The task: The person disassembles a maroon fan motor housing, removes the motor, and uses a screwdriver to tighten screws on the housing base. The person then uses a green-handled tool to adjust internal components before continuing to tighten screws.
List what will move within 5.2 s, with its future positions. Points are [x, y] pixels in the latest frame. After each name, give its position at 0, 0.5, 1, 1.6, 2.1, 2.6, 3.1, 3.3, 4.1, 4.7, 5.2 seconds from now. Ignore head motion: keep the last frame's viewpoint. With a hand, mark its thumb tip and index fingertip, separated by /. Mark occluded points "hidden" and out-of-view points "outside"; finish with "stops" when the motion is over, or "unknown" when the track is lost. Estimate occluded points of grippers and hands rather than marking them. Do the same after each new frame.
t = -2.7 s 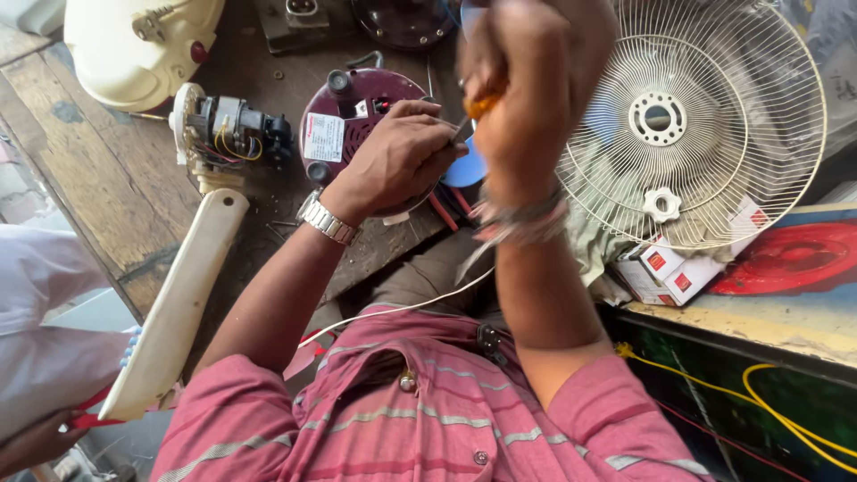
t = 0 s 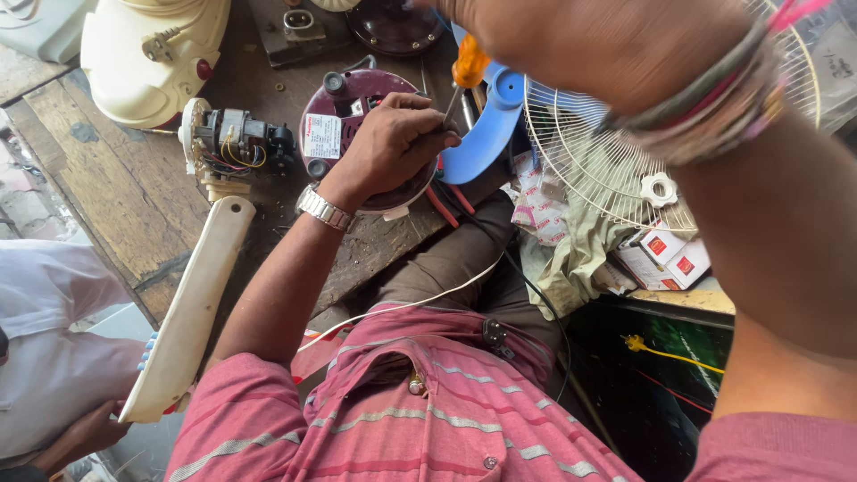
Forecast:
orange-handled screwdriver: hidden hidden hidden [456, 54] [463, 61] [469, 68] [474, 73] [473, 73] [480, 63] [466, 73] [457, 74]
left hand: [453, 143]/[448, 138] [451, 144]/[445, 138] [447, 142]/[446, 138] [450, 142]/[444, 142] [452, 140]/[442, 143] [453, 136]/[450, 136] [456, 148]/[447, 134] [450, 143]/[450, 134] [452, 143]/[439, 133] [450, 144]/[439, 138] [452, 151]/[438, 114]

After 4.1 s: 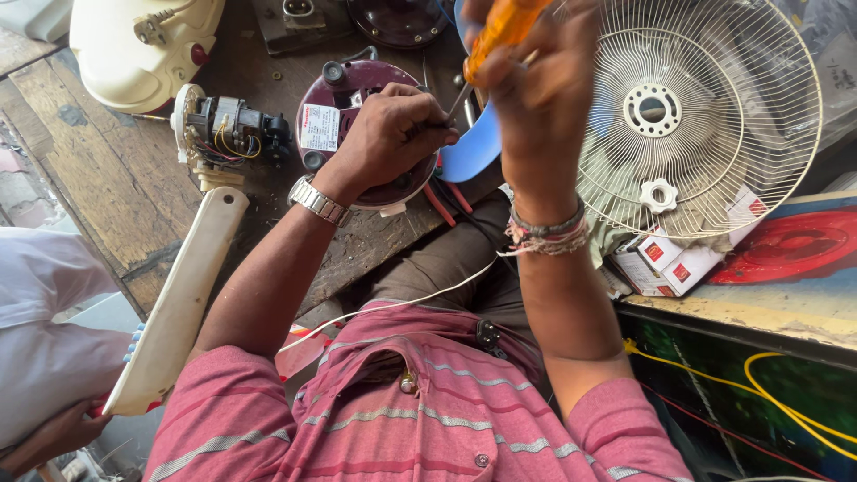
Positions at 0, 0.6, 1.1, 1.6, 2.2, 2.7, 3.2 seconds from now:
orange-handled screwdriver: [482, 60] [468, 70] [459, 71] [457, 77] [466, 69] [476, 68] [472, 75]
left hand: [451, 141]/[438, 130] [450, 142]/[439, 135] [452, 149]/[438, 111] [405, 120]/[426, 97] [412, 118]/[429, 98] [418, 116]/[433, 98] [418, 116]/[430, 98]
right hand: [500, 55]/[523, 2] outside/[460, 23] outside/[447, 32] outside/[453, 23] outside/[449, 11] outside/[461, 19] outside/[486, 12]

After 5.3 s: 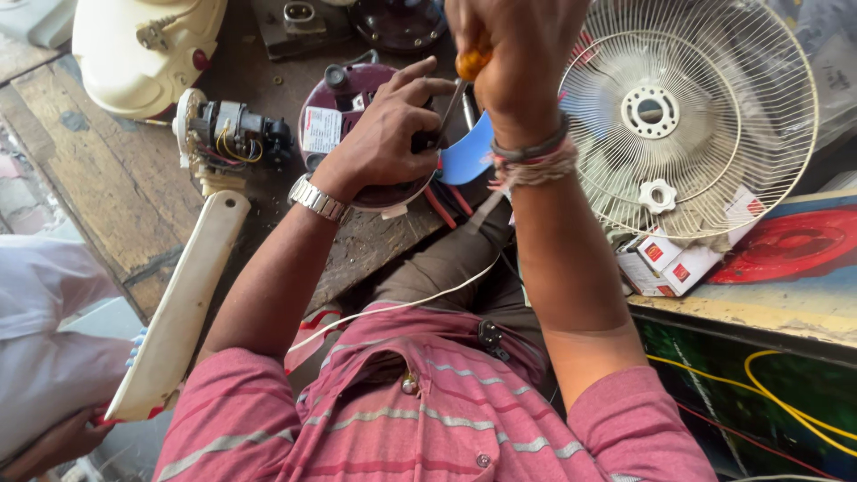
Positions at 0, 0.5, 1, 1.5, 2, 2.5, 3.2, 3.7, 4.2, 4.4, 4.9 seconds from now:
orange-handled screwdriver: hidden [472, 76] [483, 96] [494, 217] [449, 204] [458, 205] [463, 209] [474, 212] [513, 192] [560, 183] [550, 110]
round maroon motor housing: [370, 135] [370, 135] [370, 135] [370, 135] [370, 135] [370, 135] [370, 135] [368, 146] [385, 111] [396, 115] [401, 108]
left hand: [435, 161]/[428, 150] [433, 161]/[428, 151] [434, 160]/[433, 149] [439, 157]/[432, 148] [444, 153]/[426, 145] [448, 158]/[427, 134] [446, 154]/[425, 138] [335, 223]/[378, 137] [437, 180]/[394, 107] [418, 191]/[397, 120] [441, 179]/[410, 124]

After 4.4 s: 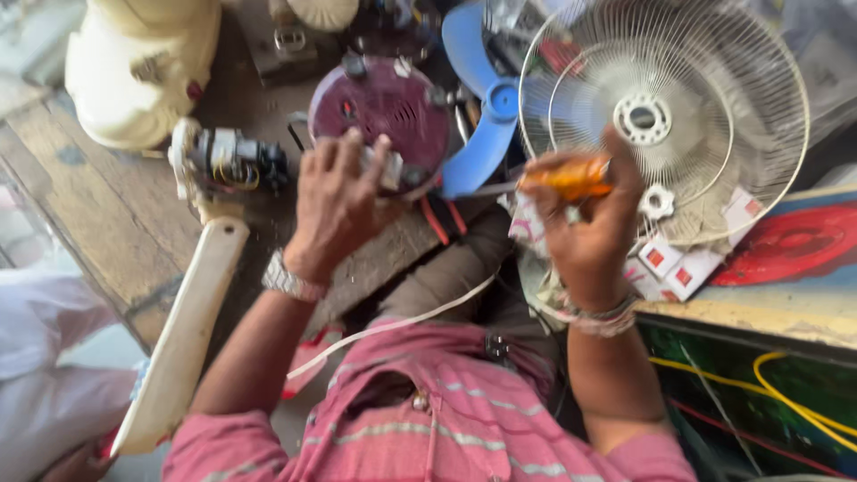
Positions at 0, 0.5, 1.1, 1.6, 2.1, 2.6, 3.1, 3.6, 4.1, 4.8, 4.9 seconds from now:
orange-handled screwdriver: [549, 181] [530, 109] [442, 67] [456, 92] [465, 83] [443, 78] [450, 67] [466, 67] [464, 64] [458, 76] [471, 82]
round maroon motor housing: [380, 123] [384, 116] [362, 116] stops
left hand: [410, 197]/[383, 127] [431, 184]/[396, 131] [443, 142]/[440, 137] [447, 147]/[439, 147] [441, 138]/[432, 141] [442, 140]/[440, 147] [442, 140]/[432, 142] [439, 134]/[440, 138] [444, 141]/[441, 139] stops
right hand: [527, 183]/[611, 131] [488, 121]/[577, 39] outside/[436, 3] outside/[482, 60] outside/[512, 65] outside/[409, 7] outside/[434, 35] outside/[450, 32] outside outside/[458, 22] outside/[465, 47]

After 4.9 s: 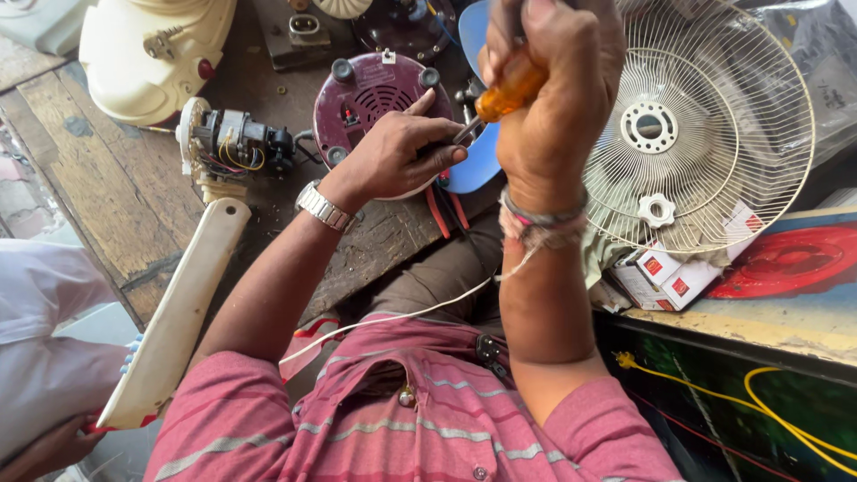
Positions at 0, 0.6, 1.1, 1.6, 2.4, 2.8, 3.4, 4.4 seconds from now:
orange-handled screwdriver: [498, 100] [469, 106] [472, 102] [480, 95] [481, 106] [486, 106] [485, 102] [485, 93]
left hand: [460, 154]/[460, 145] [456, 154]/[448, 158] [461, 147]/[447, 154] [455, 146]/[452, 152] [455, 154]/[443, 158] [457, 154]/[444, 158] [460, 152]/[446, 157] [460, 148]/[450, 154]
right hand: [535, 17]/[495, 66] [508, 14]/[473, 52] outside/[509, 39] outside/[515, 45] [502, 26]/[468, 32] [505, 27]/[472, 24] outside/[495, 45] outside/[535, 49]

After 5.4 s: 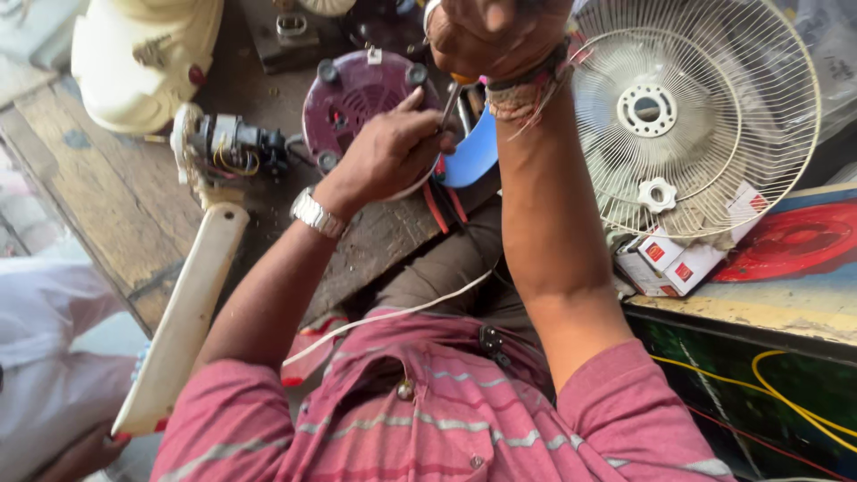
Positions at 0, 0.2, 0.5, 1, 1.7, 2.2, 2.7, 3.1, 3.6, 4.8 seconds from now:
orange-handled screwdriver: [459, 80] [461, 59] [463, 87] [453, 87] [469, 69] [455, 70] [450, 68] [444, 101] [433, 93] [536, 175]
left hand: [446, 136]/[441, 142] [446, 137]/[434, 144] [449, 142]/[430, 148] [450, 146]/[431, 148] [448, 143]/[432, 148] [439, 145]/[429, 148] [443, 148]/[431, 149] [448, 149]/[432, 152] [449, 154]/[439, 127] [365, 191]/[359, 101]
right hand: outside/[489, 19] outside/[466, 19] outside/[493, 30] outside/[527, 59] outside/[503, 49] [529, 23]/[493, 64] outside/[484, 40] [493, 9]/[469, 72] [441, 5]/[425, 55] [614, 123]/[584, 138]

